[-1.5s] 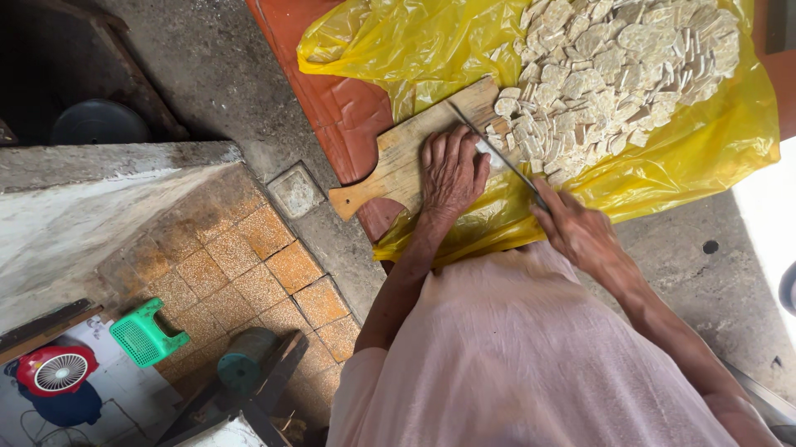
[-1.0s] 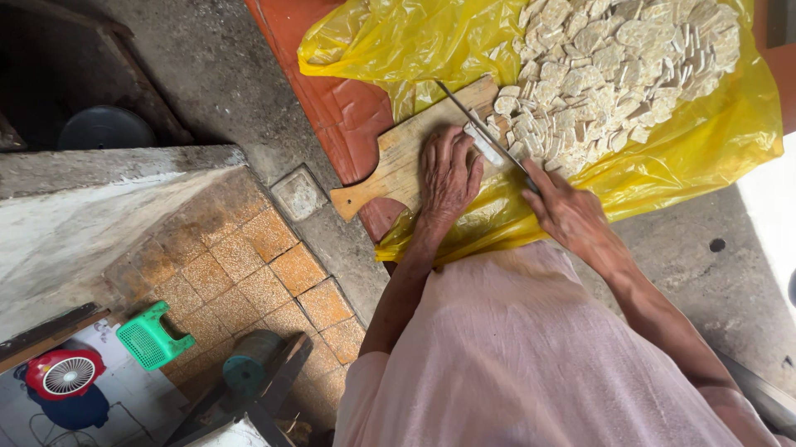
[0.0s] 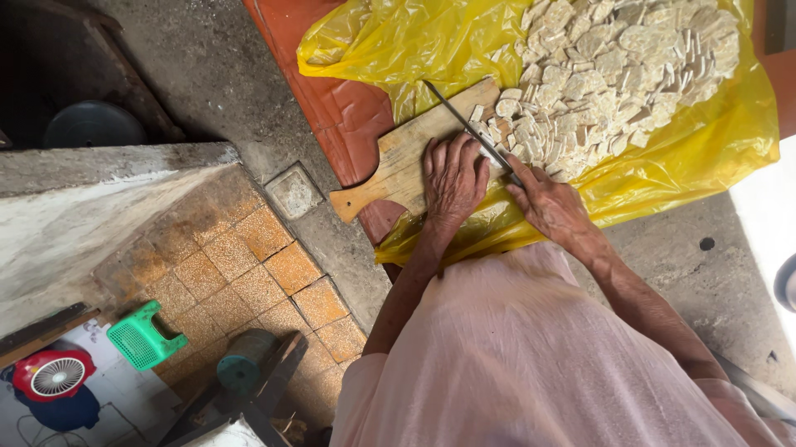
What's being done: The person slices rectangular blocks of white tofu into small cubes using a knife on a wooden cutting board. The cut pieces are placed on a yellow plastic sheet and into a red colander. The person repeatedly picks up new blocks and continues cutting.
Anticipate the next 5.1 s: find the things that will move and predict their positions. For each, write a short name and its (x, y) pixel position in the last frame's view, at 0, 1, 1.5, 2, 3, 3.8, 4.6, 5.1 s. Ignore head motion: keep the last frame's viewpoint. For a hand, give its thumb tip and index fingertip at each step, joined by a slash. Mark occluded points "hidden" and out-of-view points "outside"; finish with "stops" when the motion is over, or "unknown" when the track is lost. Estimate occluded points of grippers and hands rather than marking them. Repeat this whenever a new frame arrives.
long kitchen knife: (485, 144) (479, 141) (478, 166) (505, 142) (528, 130) outside outside outside
wooden cutting board: (420, 151) (420, 151) (422, 149) (428, 147) (447, 146) (432, 156) stops
small tofu remnant: (485, 148) (484, 147) (473, 135) (491, 109) hidden hidden hidden hidden
white tofu block: hidden hidden hidden hidden hidden outside outside (549, 63)
left hand: (485, 160)/(474, 141) (481, 159)/(472, 141) (441, 150)/(437, 143) (390, 156)/(384, 147) (411, 148)/(396, 125) outside outside (489, 41)/(468, 0)
right hand: (510, 190)/(510, 153) (501, 184)/(499, 148) (500, 213)/(501, 177) (529, 200)/(515, 162) (527, 171)/(540, 139) outside outside outside

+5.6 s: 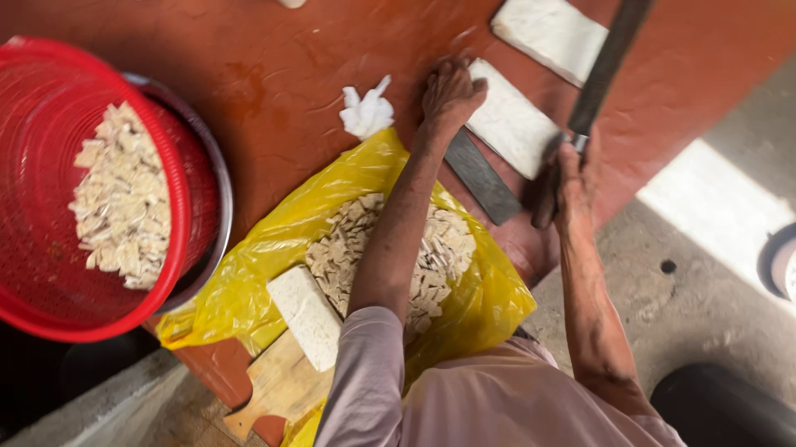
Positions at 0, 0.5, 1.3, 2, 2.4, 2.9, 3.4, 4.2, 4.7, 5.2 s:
long kitchen knife: (590, 106) (415, 140) (593, 33) (420, 312) (406, 322) (397, 316) (389, 308) (389, 306) (362, 327) (371, 345)
wooden cutting board: (286, 379) (286, 379) (286, 379) (286, 379) (286, 379) (308, 361) (315, 365) (303, 371) stops
white tofu block: (306, 317) (306, 317) (306, 317) (328, 293) (333, 290) (334, 305) (334, 305) (337, 307) (335, 336) (344, 343)
white tofu block: (507, 118) (318, 203) (297, 210) hidden hidden hidden hidden hidden hidden hidden
white tofu block: (551, 35) (551, 35) (482, 69) (331, 183) (331, 183) (331, 183) hidden hidden hidden hidden
left hand: (491, 68)/(472, 34) (278, 164)/(263, 156) (437, 27)/(434, 31) (346, 318)/(328, 298) (350, 313)/(335, 285) (302, 317)/(287, 303) (308, 323)/(295, 307) (331, 335)/(319, 305) (330, 370)/(317, 348) (316, 280)/(305, 264)
right hand: (565, 136)/(580, 109) (438, 189)/(447, 146) (580, 54)/(595, 14) (441, 352)/(441, 315) (419, 360)/(421, 326) (419, 350)/(415, 314) (413, 347)/(410, 313) (412, 344)/(411, 309) (398, 350)/(379, 324) (406, 375)/(387, 347)

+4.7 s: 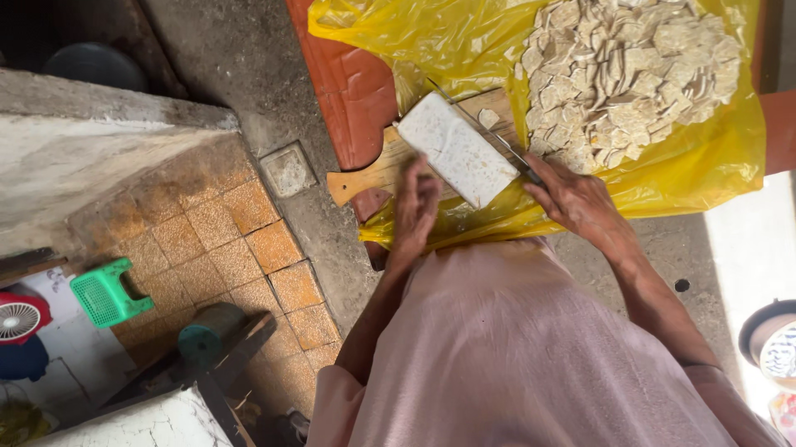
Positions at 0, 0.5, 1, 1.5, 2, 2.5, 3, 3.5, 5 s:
long kitchen knife: (504, 149) (493, 176) (489, 182) (488, 175) (480, 190) (477, 195) (483, 192) (537, 171) (532, 170)
white tofu block: (456, 149) (460, 162) (461, 165) (461, 159) (461, 159) (461, 162) (465, 154) (455, 159) (453, 144)
left hand: (435, 179)/(424, 154) (486, 72)/(485, 48) (490, 88)/(484, 60) (490, 64)/(485, 34) (474, 86)/(474, 62) (479, 99)/(470, 69) (444, 89)/(441, 59) (431, 182)/(431, 159) (470, 175)/(481, 117)
right hand: (528, 190)/(528, 153) (514, 221)/(511, 184) (510, 223)/(508, 188) (506, 212)/(505, 180) (504, 233)/(501, 199) (500, 234)/(494, 200) (504, 233)/(502, 195) (560, 219)/(556, 181) (535, 217)/(549, 184)

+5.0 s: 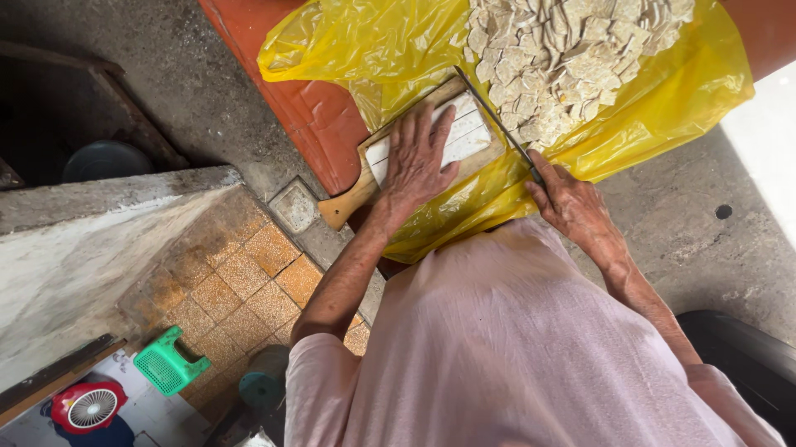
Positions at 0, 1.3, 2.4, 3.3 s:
long kitchen knife: (512, 142) (518, 162) (495, 146) (486, 137)
white tofu block: (429, 139) (430, 153) stops
right hand: (529, 186)/(534, 151) (547, 211)/(547, 175) (524, 193)/(520, 156) (512, 179)/(510, 145)

